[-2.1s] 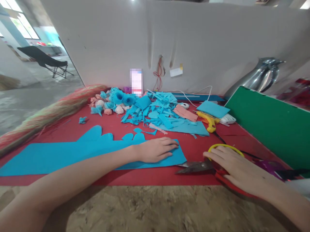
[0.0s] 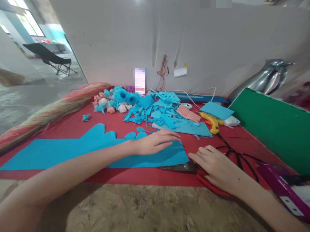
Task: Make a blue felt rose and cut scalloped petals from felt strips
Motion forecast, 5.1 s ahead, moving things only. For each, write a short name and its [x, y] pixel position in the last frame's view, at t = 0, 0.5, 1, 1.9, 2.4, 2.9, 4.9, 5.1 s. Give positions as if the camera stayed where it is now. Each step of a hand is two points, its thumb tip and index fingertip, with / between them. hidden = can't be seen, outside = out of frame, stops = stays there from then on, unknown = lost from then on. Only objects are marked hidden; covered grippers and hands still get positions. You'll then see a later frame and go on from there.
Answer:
scissors with red and yellow handles: [194, 168] [195, 165] [199, 166] [196, 167] [188, 165] [188, 166] hidden [181, 166]
long folded blue felt strip: [101, 147] [104, 145] [111, 146] [110, 146] [110, 146] [111, 147] [119, 144] [120, 145]
left hand: [172, 144]/[181, 143] [151, 157]/[161, 161] [160, 157]/[171, 159] [161, 158]/[171, 158] [161, 157]/[171, 159] [161, 157]/[171, 158] [144, 157]/[156, 160] [144, 157]/[156, 160]
right hand: [203, 165]/[190, 157] [207, 161]/[192, 154] [212, 164]/[195, 154] [209, 166]/[192, 157] [196, 165]/[185, 158] [199, 164]/[187, 161] unknown

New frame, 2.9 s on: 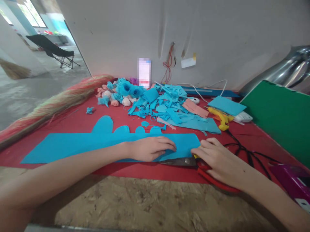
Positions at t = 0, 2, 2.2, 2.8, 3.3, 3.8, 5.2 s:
scissors with red and yellow handles: [195, 162] hidden [188, 162] [187, 162] [176, 160] [177, 162] [181, 164]
long folded blue felt strip: [115, 140] [123, 139] [123, 139] [123, 140] [123, 139] [124, 138] [137, 148]
left hand: [167, 153]/[177, 154] [149, 152]/[162, 155] [149, 152]/[162, 155] [150, 151]/[162, 155] [151, 150]/[162, 155] [152, 151]/[162, 154] [112, 135]/[111, 135]

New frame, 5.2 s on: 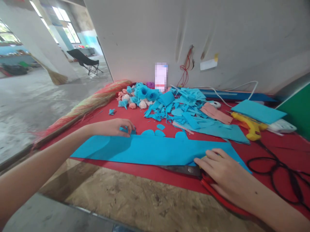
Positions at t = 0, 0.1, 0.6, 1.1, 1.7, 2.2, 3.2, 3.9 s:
scissors with red and yellow handles: [199, 172] [199, 172] [200, 172] [200, 172] [198, 172] [191, 170] [204, 172] hidden
long folded blue felt strip: [155, 150] [155, 150] [155, 150] [155, 150] [154, 154] [150, 155] [160, 153] [172, 148]
large blue felt petal: [124, 130] [125, 130] [133, 131] stops
left hand: [131, 135]/[129, 135] [131, 135]/[130, 135] [140, 125]/[143, 126] [158, 134]/[167, 135] [152, 151]/[162, 155] [151, 151]/[161, 155] [154, 152]/[164, 156] [154, 152]/[163, 156]
right hand: [205, 171]/[196, 165] [205, 172]/[196, 164] [207, 171]/[195, 164] [208, 173]/[196, 164] [208, 174]/[193, 159] [200, 170]/[185, 160] [218, 174]/[200, 164] unknown

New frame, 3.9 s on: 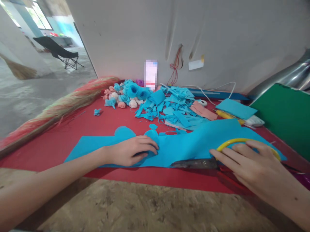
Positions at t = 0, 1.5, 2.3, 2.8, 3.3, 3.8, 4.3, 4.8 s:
scissors with red and yellow handles: hidden [194, 169] [193, 170] [188, 168] [180, 167] [179, 167] [171, 167] [172, 169]
long folded blue felt strip: [170, 150] [162, 155] [161, 155] [161, 155] [160, 153] stops

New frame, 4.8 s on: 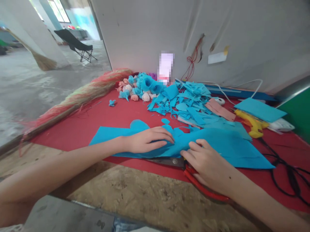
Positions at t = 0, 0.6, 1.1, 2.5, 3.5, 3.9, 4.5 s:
scissors with red and yellow handles: [184, 164] [193, 164] [183, 163] [171, 162] [173, 169] [167, 168] [161, 169]
long folded blue felt strip: [179, 144] [188, 144] [188, 137] [184, 136] [176, 138] [172, 138] [171, 139]
left hand: [167, 145]/[175, 146] [151, 145]/[159, 144] [151, 143]/[158, 144] [150, 143]/[158, 144] [138, 155]/[146, 149] stops
right hand: [191, 165]/[185, 160] [201, 167]/[190, 154] [192, 166]/[179, 152] [182, 162]/[170, 155] [179, 168]/[167, 157] [175, 161]/[165, 159] [166, 168]/[158, 157]

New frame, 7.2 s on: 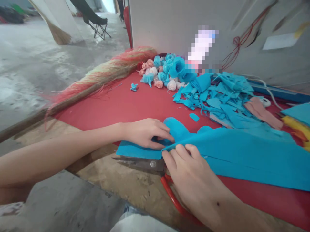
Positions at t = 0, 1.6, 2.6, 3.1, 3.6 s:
scissors with red and yellow handles: [164, 168] [257, 110] [275, 107] stops
long folded blue felt strip: [209, 144] [208, 143] [230, 146] [218, 145] [251, 158]
left hand: [167, 148]/[173, 144] [158, 126]/[165, 127] [181, 134]/[185, 128] [142, 129]/[157, 125] [177, 161]/[195, 160]
right hand: [176, 165]/[166, 156] [253, 105]/[252, 95] [275, 143]/[243, 145] unknown

